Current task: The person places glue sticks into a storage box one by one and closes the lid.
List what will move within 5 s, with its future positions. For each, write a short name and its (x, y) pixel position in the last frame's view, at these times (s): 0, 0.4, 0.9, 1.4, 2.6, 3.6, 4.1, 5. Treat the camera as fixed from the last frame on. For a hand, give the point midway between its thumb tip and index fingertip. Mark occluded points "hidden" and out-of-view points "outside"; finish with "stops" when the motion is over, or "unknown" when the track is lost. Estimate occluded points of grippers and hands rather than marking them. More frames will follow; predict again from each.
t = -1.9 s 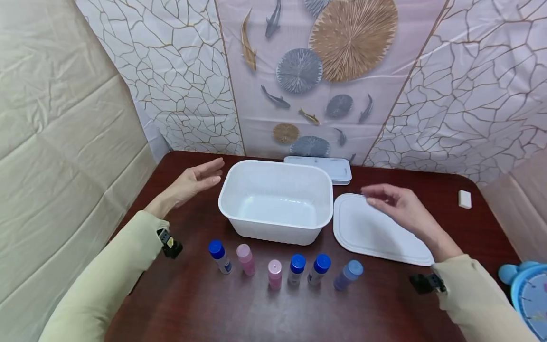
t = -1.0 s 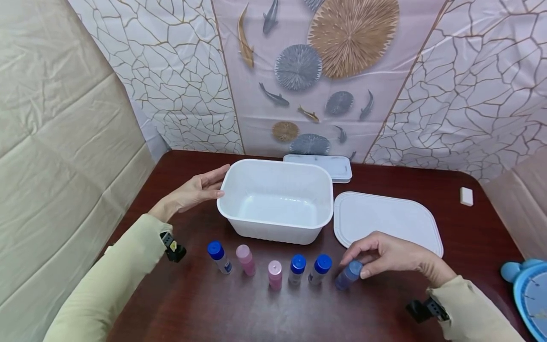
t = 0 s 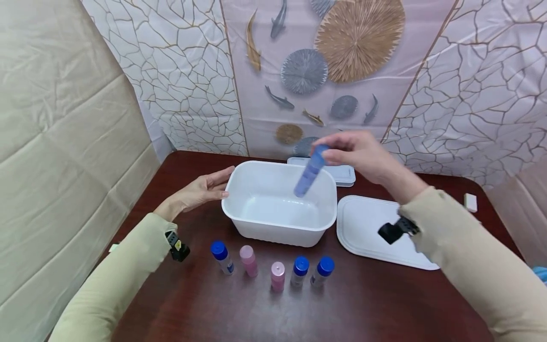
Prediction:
light blue glue stick: (310, 171) (271, 176) (260, 183) (251, 187) (242, 184) stops
clear glue stick with blue cap: (322, 272) (322, 272) (322, 272) (322, 272) (322, 272) (331, 246) (271, 184) (249, 204)
right hand: (321, 152) (275, 162) (261, 172) (253, 177) (325, 234) (337, 231) (276, 172) (249, 197)

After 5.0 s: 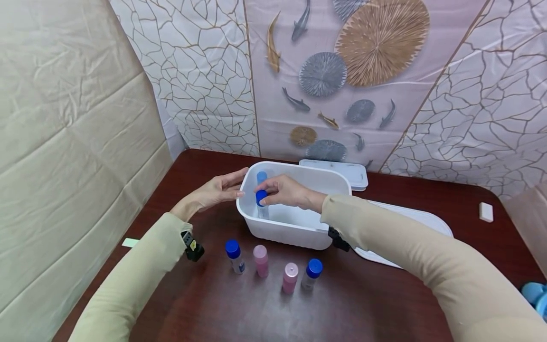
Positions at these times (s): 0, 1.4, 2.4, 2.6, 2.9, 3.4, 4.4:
clear glue stick with blue cap: (312, 274) (312, 274) (298, 185) (294, 187) (292, 191) (290, 191) (292, 186)
right hand: (263, 197) (316, 264) (307, 171) (298, 176) (295, 179) (294, 178) (297, 265)

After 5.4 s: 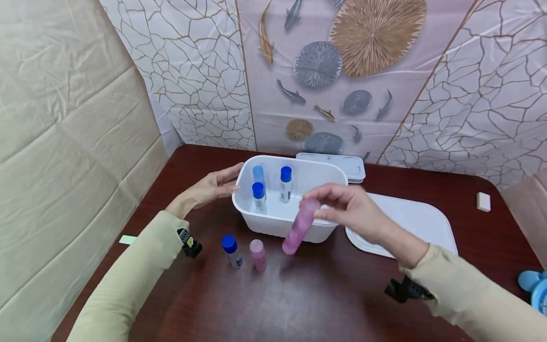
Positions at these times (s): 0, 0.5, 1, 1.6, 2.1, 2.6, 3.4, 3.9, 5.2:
pink glue stick: (300, 226) (290, 190) (283, 203) stops
pink glue stick: (258, 255) (258, 255) (258, 255) (258, 255) (258, 255) (258, 256) (265, 258) (318, 186) (312, 189)
right hand: (312, 207) (299, 176) (286, 196) (288, 194) (273, 226) (261, 245) (270, 245) (335, 170) (317, 178)

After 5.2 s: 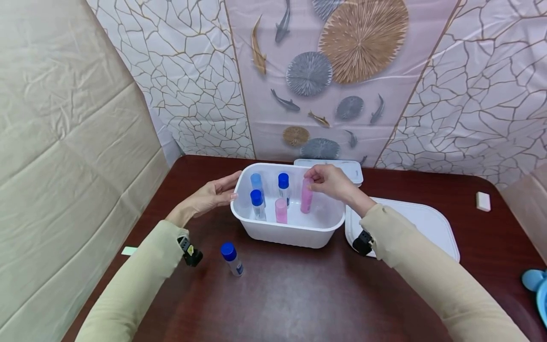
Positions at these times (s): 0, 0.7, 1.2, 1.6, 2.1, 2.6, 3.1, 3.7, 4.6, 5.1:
clear glue stick with blue cap: (232, 259) (232, 259) (232, 259) (232, 259) (231, 259) (235, 261) (273, 245) (319, 190) (311, 211) (310, 213)
right hand: (313, 183) (316, 175) (272, 208) (240, 239) (232, 247) (235, 252) (278, 225) (331, 173) (316, 205) (314, 207)

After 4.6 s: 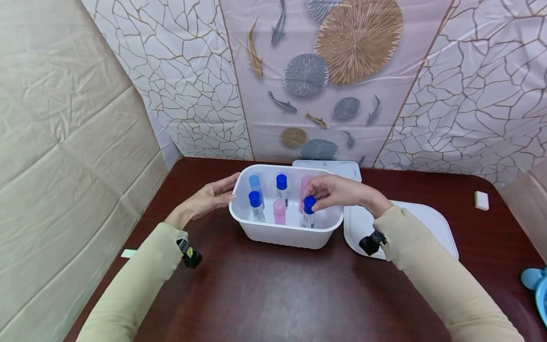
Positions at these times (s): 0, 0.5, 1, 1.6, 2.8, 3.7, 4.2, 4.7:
white storage box lid: (403, 233) (403, 233) (403, 233) (403, 233) (401, 231) (401, 229) (411, 208) (425, 178)
left hand: (245, 186) (245, 186) (244, 186) (245, 186) (245, 187) (245, 187) (241, 177) (283, 170)
right hand: (313, 206) (312, 207) (313, 200) (402, 171) (455, 227) (458, 227) unknown

